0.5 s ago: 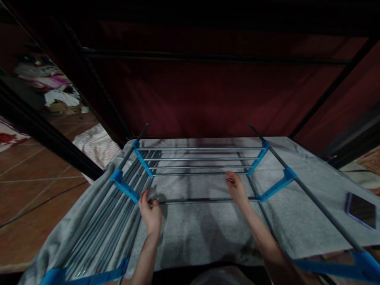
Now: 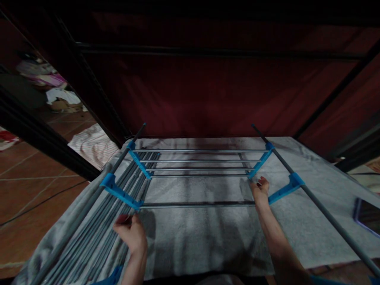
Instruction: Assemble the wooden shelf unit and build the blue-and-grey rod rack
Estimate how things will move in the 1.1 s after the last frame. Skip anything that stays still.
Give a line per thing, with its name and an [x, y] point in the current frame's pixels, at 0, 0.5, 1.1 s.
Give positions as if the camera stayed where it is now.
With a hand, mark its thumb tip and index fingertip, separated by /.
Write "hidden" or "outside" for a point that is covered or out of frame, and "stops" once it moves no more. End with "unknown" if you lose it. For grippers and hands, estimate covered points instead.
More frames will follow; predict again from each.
blue-and-grey rod rack: [199, 190] [199, 188] [203, 176]
left hand: [137, 214]/[127, 215] [139, 200]/[136, 200] [149, 183]/[146, 184]
right hand: [252, 182]/[260, 178] [253, 169]/[254, 165] [261, 159]/[258, 157]

